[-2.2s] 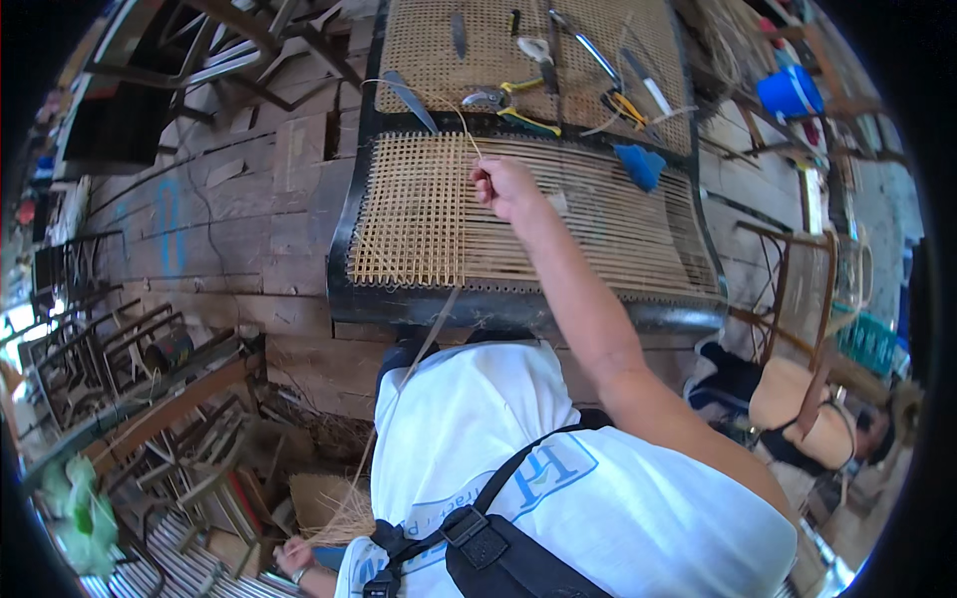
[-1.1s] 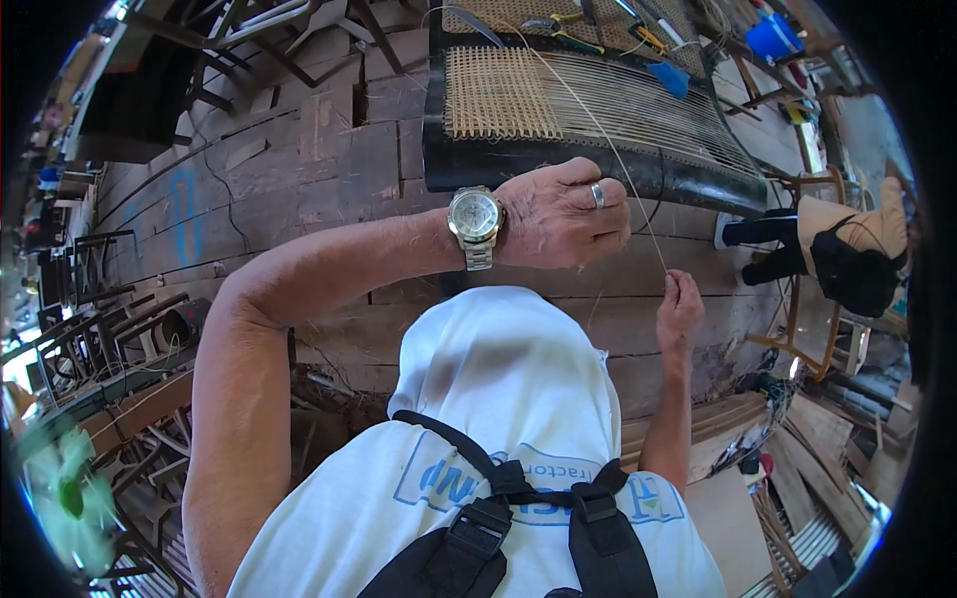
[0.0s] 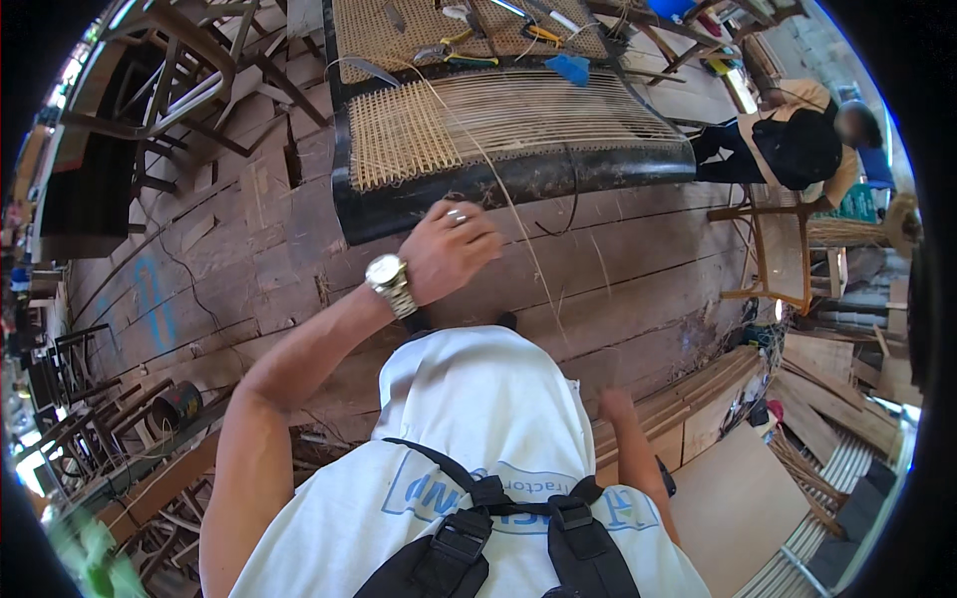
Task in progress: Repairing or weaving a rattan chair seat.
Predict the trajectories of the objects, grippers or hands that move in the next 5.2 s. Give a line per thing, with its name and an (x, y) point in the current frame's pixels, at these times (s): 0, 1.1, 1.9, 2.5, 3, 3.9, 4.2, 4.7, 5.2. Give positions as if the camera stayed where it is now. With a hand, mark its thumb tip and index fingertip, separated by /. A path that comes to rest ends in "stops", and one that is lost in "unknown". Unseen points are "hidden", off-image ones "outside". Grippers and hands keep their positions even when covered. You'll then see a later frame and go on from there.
long pale rattan strand: (516, 217) (465, 158) (510, 130) (503, 142) (468, 145) (515, 255) (472, 236) (285, 194) (265, 144)
left hand: (487, 256)/(498, 240) (390, 197)/(378, 180) (397, 200)/(378, 184) (394, 201)/(377, 182) (391, 200)/(376, 183) (484, 287)/(493, 249) (492, 340)/(482, 325) (195, 182)/(185, 191) (211, 145)/(210, 140)
right hand: (603, 406)/(601, 399) (418, 86)/(424, 67) (447, 97)/(451, 100) (454, 102)/(452, 103) (474, 150)/(471, 155) (545, 330)/(537, 326) (582, 367)/(574, 364) (612, 285)/(611, 285) (448, 150)/(455, 155)

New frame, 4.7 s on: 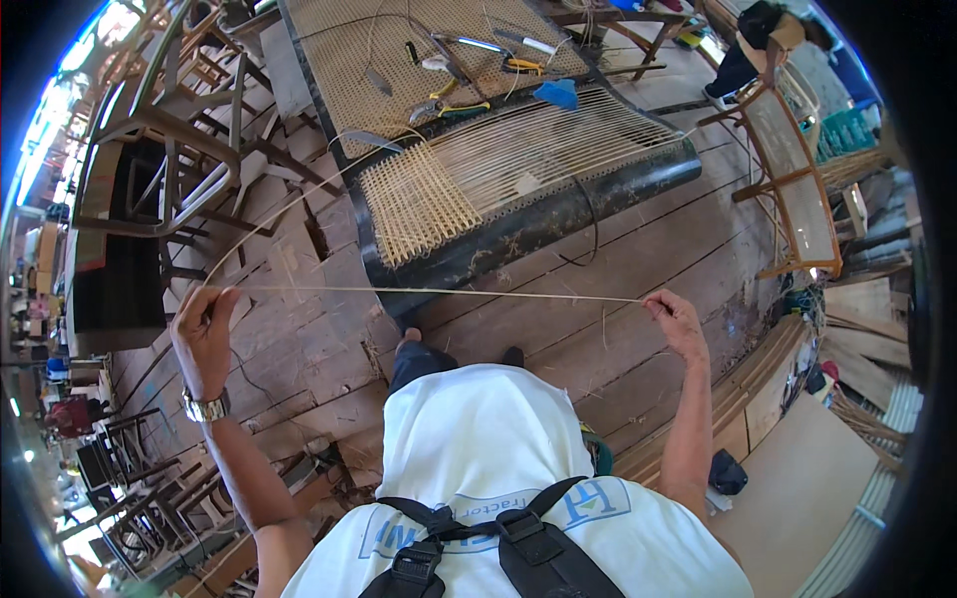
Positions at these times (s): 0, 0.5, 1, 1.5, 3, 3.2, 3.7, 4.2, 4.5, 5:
long pale rattan strand: (321, 289) (288, 233) (357, 230) (346, 218) (344, 177) (346, 191) (357, 196) (491, 142) (529, 261) (507, 273)
yellow-handled pliers: (438, 106) (438, 106) (438, 106) (438, 106) (434, 96) (449, 104) (364, 52) (372, 37) stops
long dark weaving rod: (516, 97) (516, 97) (516, 97) (516, 97) (516, 97) (516, 97) (516, 97) (516, 97) (516, 97) (492, 114)
left hand: (232, 290)/(223, 298) (234, 237)/(231, 232) (345, 236)/(352, 239) (330, 228)/(335, 231) (454, 132)/(463, 116) (459, 126)/(468, 118) (369, 64)/(387, 54) (433, 74)/(440, 64) (469, 76)/(479, 75) (463, 80)/(471, 79)
right hand: (647, 303)/(646, 303) (465, 212)/(472, 214) (381, 220)/(386, 222) (508, 189)/(508, 198) (548, 220)/(544, 211) (520, 240)/(517, 233) (486, 222)/(487, 221) (484, 157)/(480, 162) (623, 224)/(621, 231) (615, 246)/(617, 256)

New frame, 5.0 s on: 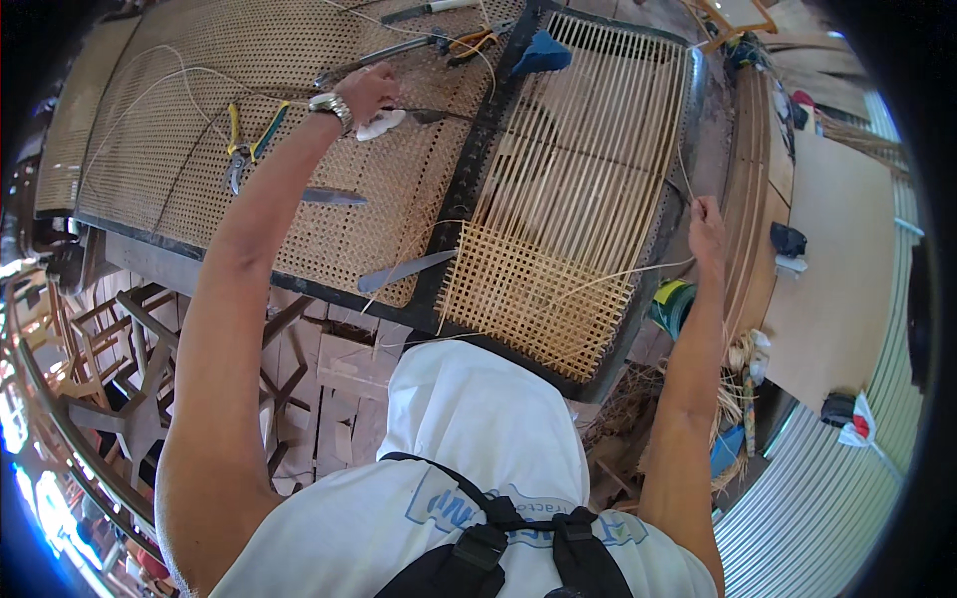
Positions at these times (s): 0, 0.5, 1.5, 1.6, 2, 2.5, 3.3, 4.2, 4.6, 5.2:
long pale rattan strand: (621, 274) (612, 276) (625, 314) (630, 316) (543, 218) (493, 216) (509, 341) (507, 192) (504, 191) (496, 190)
long dark weaving rod: (464, 118) (456, 116) (473, 182) (472, 182) (456, 184) (456, 184) (456, 184) (464, 182) (472, 182) (485, 185)
left hand: (388, 101)/(395, 93) (381, 113)/(376, 102) (434, 181)/(416, 186) (439, 183)/(421, 185) (509, 214)/(513, 204) (461, 185)/(471, 186) (425, 170)/(425, 168) (461, 185)/(460, 174) (472, 183)/(467, 176) (481, 184)/(474, 180)
right hand: (697, 201)/(698, 203) (695, 210)/(695, 211) (725, 277)/(722, 281) (739, 278)/(734, 281) (572, 222)/(565, 229) (516, 243)/(514, 249) (524, 232)/(514, 236) (512, 196)/(515, 199) (506, 193)/(509, 192) (499, 195)/(502, 196)

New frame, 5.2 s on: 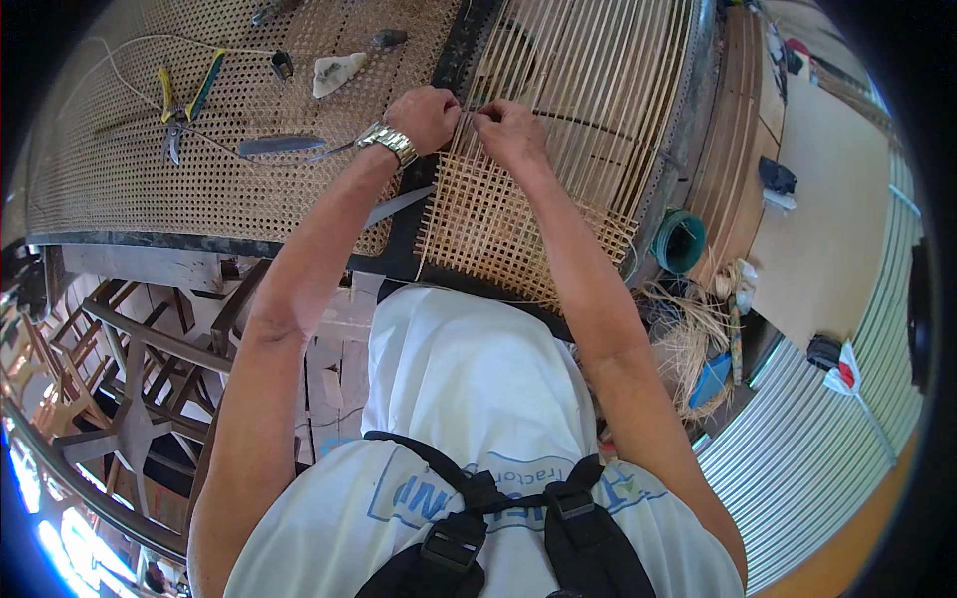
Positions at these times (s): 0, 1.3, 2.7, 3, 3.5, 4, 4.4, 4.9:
long pale rattan strand: (476, 115) (475, 117) (414, 134) (433, 126) (431, 134) (444, 131) (454, 132) (480, 135)
long dark weaving rod: (464, 111) (464, 114) (453, 109) (505, 118) (489, 117) (498, 120) (527, 126) (516, 127)
left hand: (457, 109)/(448, 105) (458, 116)/(454, 110) (428, 113)/(420, 101) (428, 136)/(426, 113) (433, 175)/(400, 174) (431, 163)/(418, 146) (399, 113)/(393, 98) (380, 116)/(367, 110)
right hand: (480, 120)/(482, 121) (480, 121)/(487, 118) (668, 151)/(680, 145) (733, 189)/(735, 199) (697, 180)/(690, 174) (674, 168)/(674, 172) (705, 199)/(706, 200) (676, 172)/(674, 172)

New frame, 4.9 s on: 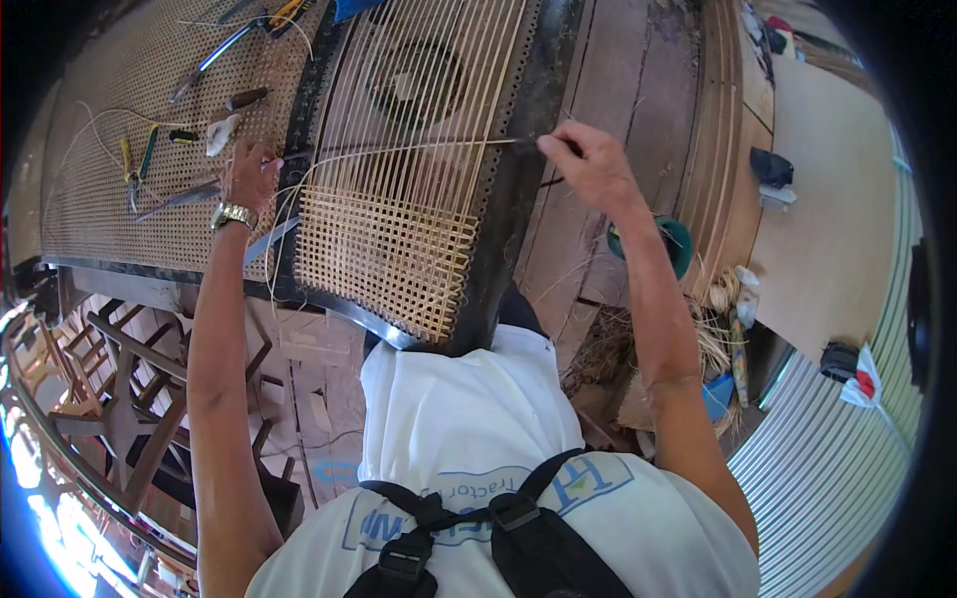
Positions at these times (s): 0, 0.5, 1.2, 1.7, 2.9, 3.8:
long pale rattan strand: (317, 164) (327, 161) (319, 167) (314, 168) (333, 167) (336, 160)
long dark weaving rod: (351, 148) (334, 149) (315, 152) (322, 151) (301, 96) (302, 101)
left hand: (275, 159)/(266, 155) (507, 152)/(511, 135) (488, 189)/(488, 180) (523, 276)/(551, 246) (108, 99)/(105, 92) (260, 182)/(272, 174)
right hand: (538, 149)/(547, 152) (552, 153)/(546, 150) (539, 143)/(542, 140) (554, 116)/(560, 112) (555, 151)/(565, 140) (518, 192)/(539, 211)

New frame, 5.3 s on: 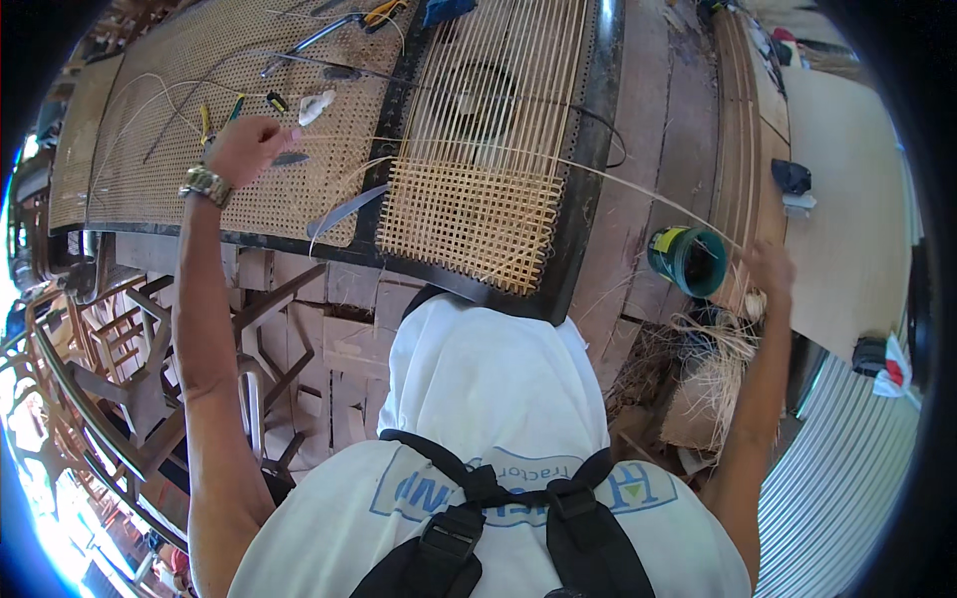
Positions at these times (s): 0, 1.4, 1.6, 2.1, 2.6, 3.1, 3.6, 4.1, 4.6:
long pale rattan strand: (478, 145) (505, 157) (505, 155) (525, 159) (501, 160) (503, 162) stops
left hand: (293, 130)/(264, 152) (382, 138)/(365, 157) (375, 141)/(361, 163) (421, 131)/(398, 149) (397, 167)/(386, 156) (396, 164)/(400, 153) (392, 152)/(389, 132) (409, 148)/(405, 136) (425, 184)/(425, 152)
right hand: (738, 243)/(747, 241) (590, 192)/(604, 177) (589, 183)/(601, 191) (676, 212)/(685, 230) (604, 184)/(611, 187) (585, 167)/(599, 179) (625, 193)/(635, 206) (577, 165)/(598, 180) (579, 170)/(597, 187)

